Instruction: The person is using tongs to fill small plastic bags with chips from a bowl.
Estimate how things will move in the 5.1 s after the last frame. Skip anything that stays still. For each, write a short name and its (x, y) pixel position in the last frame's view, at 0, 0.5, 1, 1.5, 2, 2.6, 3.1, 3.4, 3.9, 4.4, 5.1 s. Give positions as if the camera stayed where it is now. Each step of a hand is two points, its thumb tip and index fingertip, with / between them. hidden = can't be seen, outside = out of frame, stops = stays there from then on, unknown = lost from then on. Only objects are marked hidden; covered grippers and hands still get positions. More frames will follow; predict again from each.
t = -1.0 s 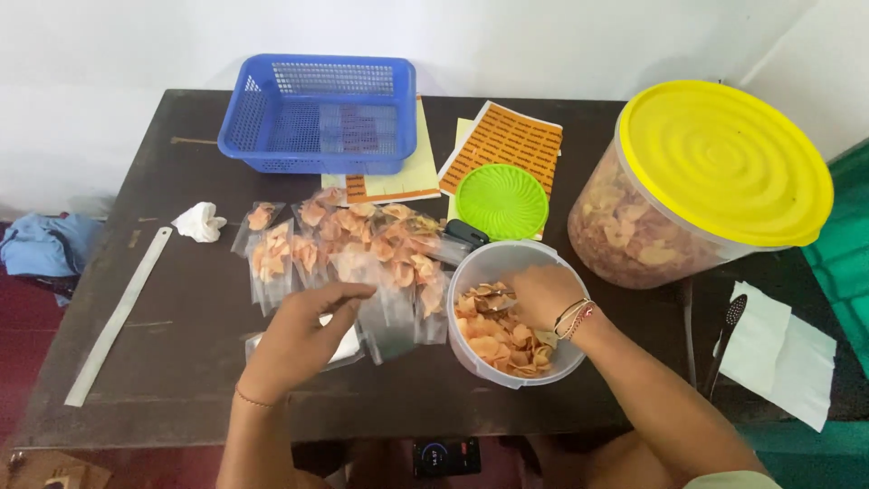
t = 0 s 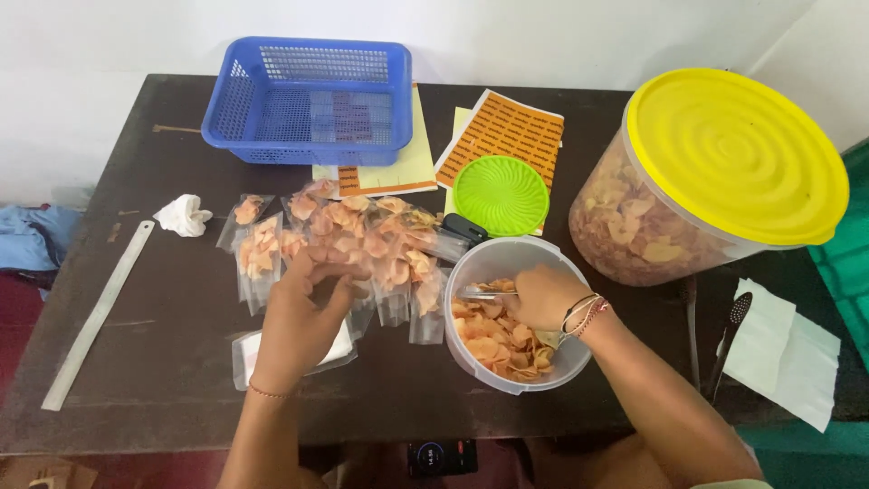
metal tongs: (486, 295) (483, 297) (491, 293) (487, 289) (489, 296) (482, 298) (487, 304) (482, 310) (501, 298) (533, 273) (531, 278)
small clear plastic bag: (345, 281) (347, 277) (344, 285) (350, 287) (352, 291) (347, 289) (344, 288) (342, 285) (363, 288) (407, 298) (417, 298)
left hand: (352, 284)/(352, 267) (353, 289)/(364, 274) (363, 292)/(368, 283) (361, 292)/(369, 283) (359, 295)/(367, 284) (363, 294)/(369, 285) (359, 293)/(366, 282) (356, 292)/(362, 278) (378, 299)/(378, 274) (430, 317)/(403, 312) (434, 320)/(392, 318)
right hand: (499, 300)/(525, 303) (488, 291)/(517, 307) (496, 304)/(520, 301) (484, 300)/(518, 300) (484, 304)/(513, 302) (481, 309)/(510, 296) (490, 312)/(508, 304) (487, 317)/(502, 311) (518, 289)/(526, 289) (561, 271)/(571, 271) (564, 274)/(562, 275)

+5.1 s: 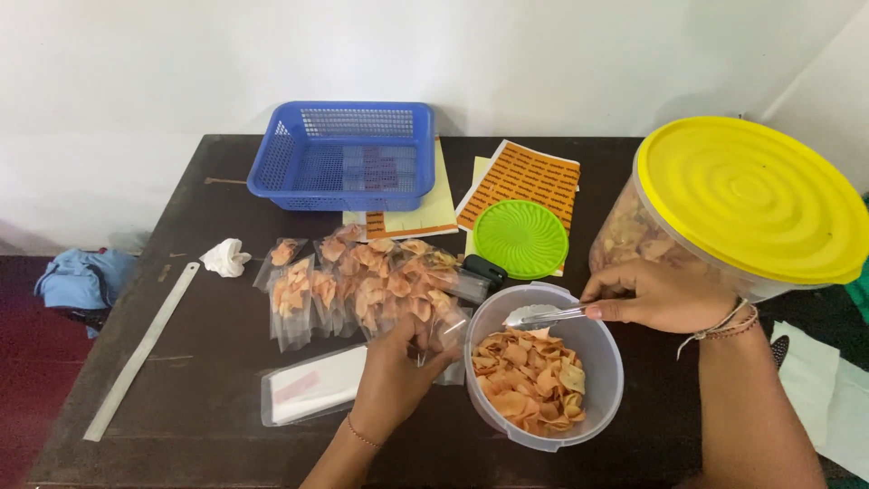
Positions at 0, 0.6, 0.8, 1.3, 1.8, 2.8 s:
small clear plastic bag: (440, 334) (444, 341) (441, 338) (447, 343) (456, 351) (461, 361)
left hand: (456, 357)/(416, 353) (451, 350)/(444, 351) (452, 353)/(430, 347) (464, 364)/(440, 357) (473, 359)/(448, 360) (472, 364)/(450, 368)

